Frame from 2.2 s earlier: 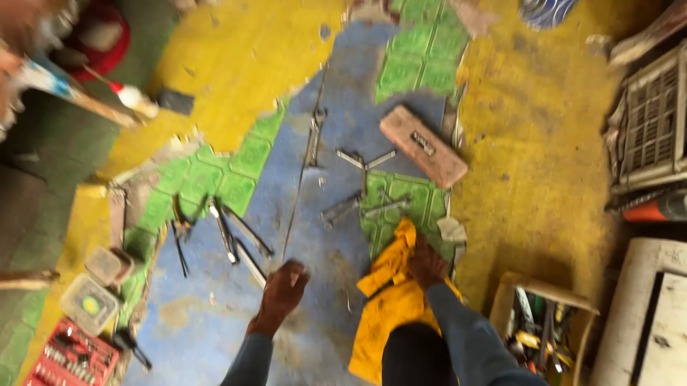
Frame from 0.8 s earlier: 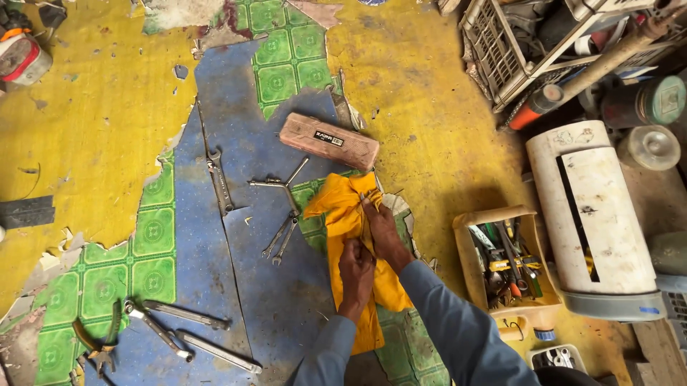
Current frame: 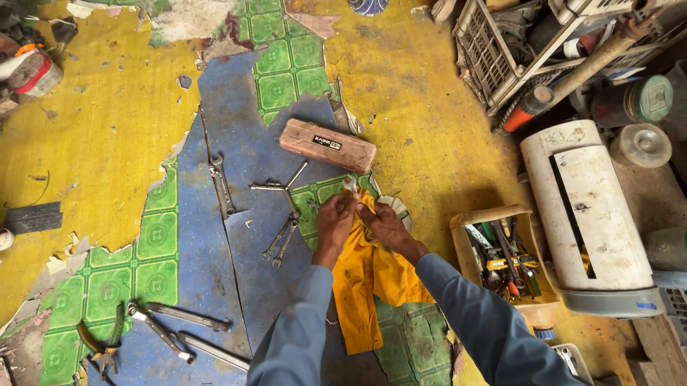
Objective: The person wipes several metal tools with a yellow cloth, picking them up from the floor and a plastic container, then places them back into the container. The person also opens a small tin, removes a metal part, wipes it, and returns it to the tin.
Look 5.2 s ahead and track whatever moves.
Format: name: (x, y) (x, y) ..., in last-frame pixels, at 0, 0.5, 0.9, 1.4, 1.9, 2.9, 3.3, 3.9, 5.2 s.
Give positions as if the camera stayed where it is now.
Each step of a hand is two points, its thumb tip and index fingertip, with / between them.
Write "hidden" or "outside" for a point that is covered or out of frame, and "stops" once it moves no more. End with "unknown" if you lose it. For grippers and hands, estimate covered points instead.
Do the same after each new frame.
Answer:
large silver combination wrench: (352, 193) (333, 190) (329, 194) (367, 228) (359, 225) (367, 230) (379, 232) (507, 237) hidden
left hand: (356, 197)/(350, 201) (327, 177)/(328, 180) (332, 195)/(340, 200) (367, 229)/(366, 231) (359, 229)/(358, 233) (365, 220)/(367, 215) (374, 222)/(378, 218) (369, 224)/(375, 222) (370, 230)/(376, 230)
right hand: (359, 207)/(365, 220) (346, 214)/(350, 225) (363, 208)/(365, 227) (375, 199)/(380, 212) (395, 194)/(381, 201) (369, 232)/(372, 230) (379, 239)/(384, 237) (512, 248)/(514, 250) (514, 250)/(477, 246)

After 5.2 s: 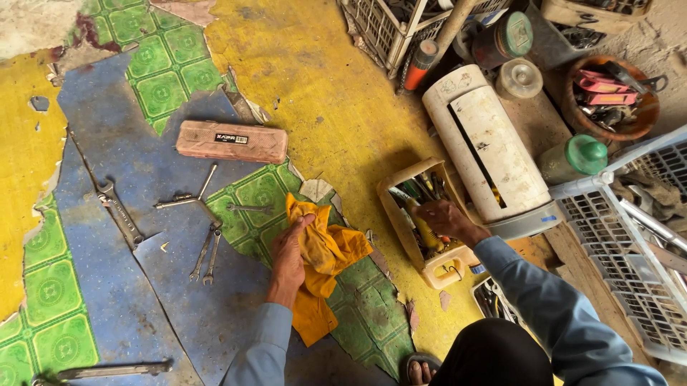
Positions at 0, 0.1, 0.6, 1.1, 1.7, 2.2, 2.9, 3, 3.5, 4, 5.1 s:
yellow cloth: (320, 261) (319, 262) (319, 260) (336, 268) (330, 259) (324, 261) (324, 261) (324, 261) (316, 244) (330, 252) (290, 252)
small silver open-ended wrench: (250, 208) (250, 208) (250, 208) (250, 208) (250, 208) (255, 213) (262, 220) (269, 223) (300, 215) (272, 223) (194, 220)
left hand: (301, 219)/(309, 217) (299, 221)/(309, 218) (297, 221)/(306, 218) (331, 231)/(322, 207) (270, 236)/(256, 217) (251, 224)/(247, 201) (273, 231)/(263, 224) (275, 233)/(271, 229) (307, 231)/(308, 226) (268, 234)/(279, 227) (207, 225)/(201, 214)
right hand: (438, 200)/(407, 206) (420, 205)/(414, 202) (413, 207)/(410, 207) (335, 251)/(321, 207) (332, 210)/(322, 195) (479, 250)/(471, 240) (414, 250)/(410, 232) (355, 246)/(356, 216) (314, 211)/(310, 202) (315, 208)/(310, 216) (305, 244)/(306, 252)

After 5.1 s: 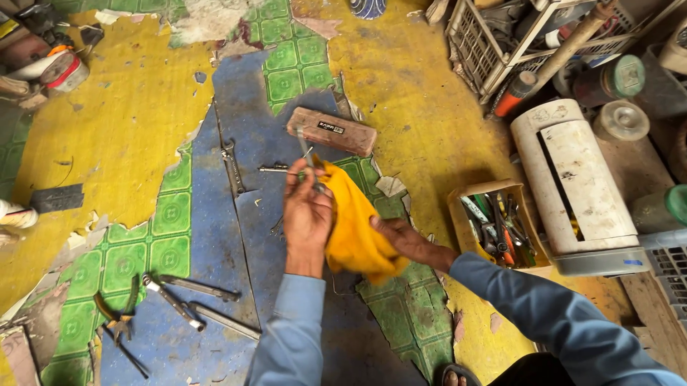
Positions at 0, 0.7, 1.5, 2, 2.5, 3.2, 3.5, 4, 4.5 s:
yellow cloth: (354, 227) (401, 227) (392, 228) (389, 224) (381, 239) (377, 262) (379, 258) (369, 266) (382, 271)
small silver open-ended wrench: (308, 158) (385, 187) (376, 194) hidden hidden (361, 212) (357, 214) (350, 216) (387, 235)
left hand: (307, 173)/(305, 163) (383, 205)/(378, 201) (372, 208)/(368, 208) (389, 219)/(383, 215) (367, 203)/(367, 208) (348, 198)/(354, 199) (368, 205)/(370, 202) (328, 195)/(335, 194) (373, 212)/(380, 210)
right hand: (372, 220)/(368, 231) (393, 189)/(384, 187) (387, 202)/(381, 194) (384, 191)/(379, 201) (374, 207)/(369, 204) (371, 216)/(373, 218) (370, 206)/(362, 208) (365, 226)/(368, 234) (376, 226)/(374, 226)

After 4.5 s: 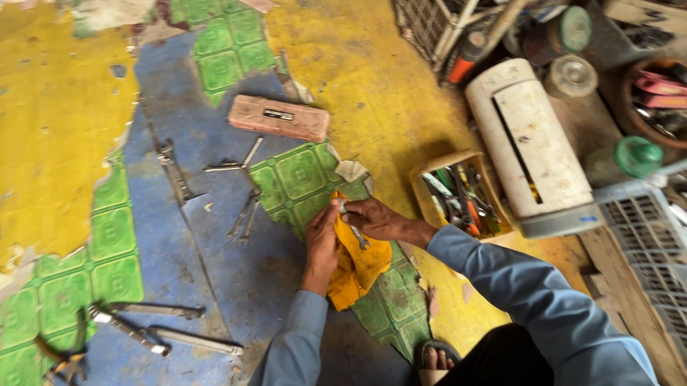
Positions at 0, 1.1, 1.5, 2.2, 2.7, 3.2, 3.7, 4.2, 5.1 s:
yellow cloth: (354, 263) (343, 242) (342, 244) (354, 245) (338, 234) (334, 238) (351, 214) (345, 227) (336, 259)
slim silver combination wrench: (249, 221) (249, 221) (249, 221) (249, 221) (249, 221) (291, 188) (349, 174) (341, 161) (289, 200)
left hand: (336, 204)/(344, 201) (324, 207)/(325, 209) (320, 211)/(321, 210) (343, 208)/(346, 213) (261, 241)/(250, 234) (298, 202)/(295, 201) (349, 209)/(345, 200) (335, 196)/(331, 194) (280, 184)/(288, 180)
right hand: (341, 220)/(340, 219) (523, 292)/(528, 299) (523, 290)/(531, 290) (366, 225)/(365, 219) (340, 197)/(337, 196) (337, 192)/(331, 191) (356, 164)/(353, 163) (341, 170)/(341, 177) (319, 223)/(320, 223)

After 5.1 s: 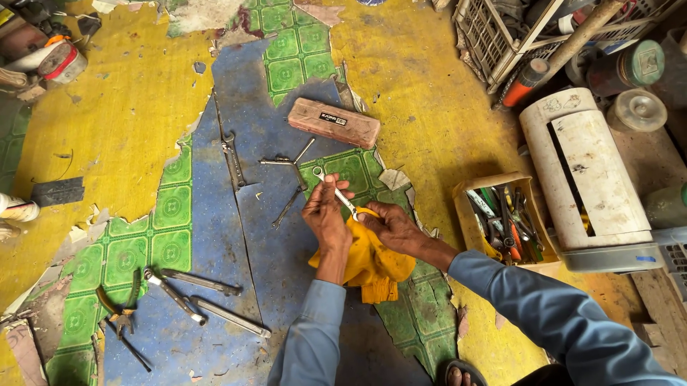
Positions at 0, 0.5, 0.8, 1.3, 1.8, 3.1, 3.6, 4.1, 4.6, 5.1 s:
yellow cloth: (370, 257) (384, 244) (381, 208) (389, 215) (386, 216) (374, 249) (381, 253) (377, 257) (376, 262) (398, 257)
slim silver combination wrench: (337, 193) (336, 177) (382, 201) (400, 210) (388, 190) (353, 201) (354, 196) (347, 203) (345, 204) (407, 209)
left hand: (330, 178)/(337, 175) (345, 188)/(352, 184) (381, 205)/(384, 204) (395, 205)/(404, 217) (386, 199)/(390, 204) (336, 190)/(336, 186) (354, 191)/(357, 187) (340, 192)/(346, 190) (335, 192)/(341, 190) (401, 235)/(386, 211)
right hand: (359, 221)/(359, 221) (382, 192)/(382, 193) (399, 165)/(396, 177) (409, 163)/(415, 180) (403, 165)/(394, 170) (366, 212)/(366, 224) (362, 212)/(362, 212) (362, 215)/(374, 229) (370, 215)/(369, 211) (413, 221)/(414, 222)

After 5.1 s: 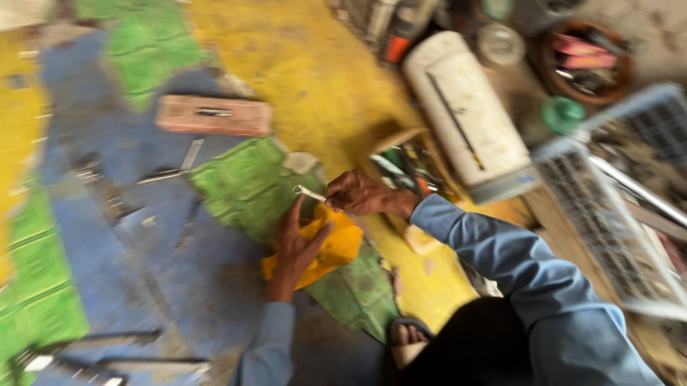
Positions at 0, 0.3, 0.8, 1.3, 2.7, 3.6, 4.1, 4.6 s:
yellow cloth: (325, 244) (315, 237) (299, 243) (295, 244) (302, 241) (303, 252) (288, 238) (287, 240)
slim silver combination wrench: (317, 196) (437, 213) hidden hidden hidden hidden hidden hidden
slim silver wrench: (188, 227) (188, 227) (188, 227) (188, 227) (188, 227) (188, 227) (188, 227) (224, 211)
left hand: (323, 221)/(301, 201) (295, 233)/(294, 231) (275, 226)/(269, 245) (269, 226)/(262, 242) (274, 224)/(269, 238) (282, 218)/(283, 221) (211, 242)/(188, 233) (228, 220)/(222, 219)
right hand: (330, 204)/(332, 204) (445, 223)/(448, 225) (481, 273)/(481, 278) (478, 274)/(482, 268) (484, 281)/(490, 284) (294, 224)/(299, 219) (287, 205)/(287, 204) (287, 202)/(285, 203)

